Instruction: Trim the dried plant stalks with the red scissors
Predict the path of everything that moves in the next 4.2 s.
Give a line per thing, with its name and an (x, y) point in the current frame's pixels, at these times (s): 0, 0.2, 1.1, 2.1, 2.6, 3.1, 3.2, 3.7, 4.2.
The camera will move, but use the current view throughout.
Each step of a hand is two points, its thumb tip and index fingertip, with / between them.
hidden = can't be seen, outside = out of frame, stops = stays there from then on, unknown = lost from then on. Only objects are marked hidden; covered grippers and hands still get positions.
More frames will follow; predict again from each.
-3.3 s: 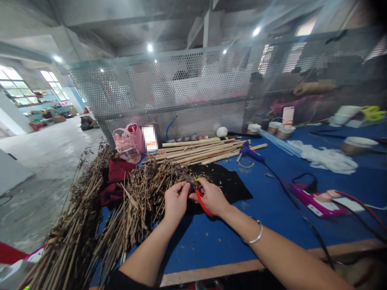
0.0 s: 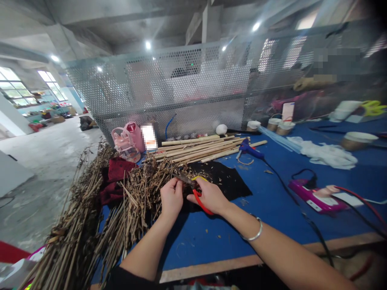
red-handled scissors: (194, 186) (194, 187) (208, 172) (208, 171) (208, 172) (222, 167) (223, 165) (210, 171) (203, 181)
thin dried plant stalk with pods: hidden hidden hidden hidden hidden hidden (214, 173) (205, 192) (201, 194)
left hand: (181, 181)/(186, 185) (182, 181)/(186, 186) (170, 181)/(170, 176) (185, 180)/(185, 181) (198, 190)/(200, 192) (189, 182)/(191, 189) (187, 181)/(188, 186) (184, 181)/(182, 180) (193, 180)/(195, 181)
right hand: (189, 198)/(195, 188) (189, 195)/(195, 188) (202, 174)/(210, 179) (199, 178)/(205, 179) (195, 181)/(201, 178) (206, 169)/(214, 170) (208, 169)/(216, 169) (199, 182)/(203, 179) (195, 194)/(198, 189)

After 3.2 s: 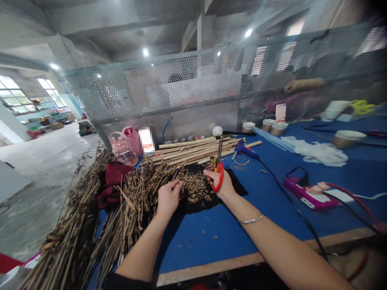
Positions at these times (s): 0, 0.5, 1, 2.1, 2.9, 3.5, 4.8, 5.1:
red-handled scissors: (218, 166) (205, 171) (198, 182) (208, 170) (202, 174) (196, 180) stops
thin dried plant stalk with pods: (210, 173) (201, 192) (196, 194) (205, 190) (202, 195) (194, 199) (192, 195) (191, 195)
left hand: (183, 182)/(185, 187) (181, 183)/(179, 182) (188, 180)/(191, 182) (185, 183)/(186, 180) (178, 178)/(174, 171) (188, 183)/(189, 186) (192, 190)/(190, 189) (192, 188)/(189, 188)
right hand: (203, 170)/(211, 170) (195, 183)/(199, 180) (191, 194)/(194, 189) (197, 179)/(202, 177) (193, 187)/(198, 183) (189, 188)/(192, 186) (189, 190)/(196, 187) (190, 192)/(194, 183)

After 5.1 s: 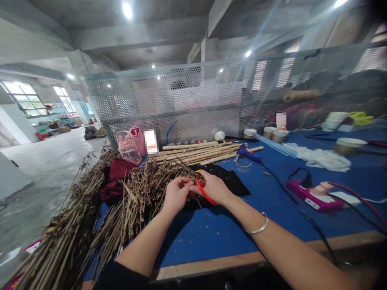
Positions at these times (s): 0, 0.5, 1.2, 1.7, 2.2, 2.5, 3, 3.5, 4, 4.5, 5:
left hand: (194, 182)/(192, 183) (194, 181)/(191, 182) (192, 180)/(190, 182) (191, 179)/(189, 181) (189, 179)/(188, 180) (189, 178)/(188, 180) (188, 177)/(188, 176) (187, 177)/(188, 178) (201, 189)/(201, 193) (198, 188)/(200, 192) (196, 189)/(199, 192)

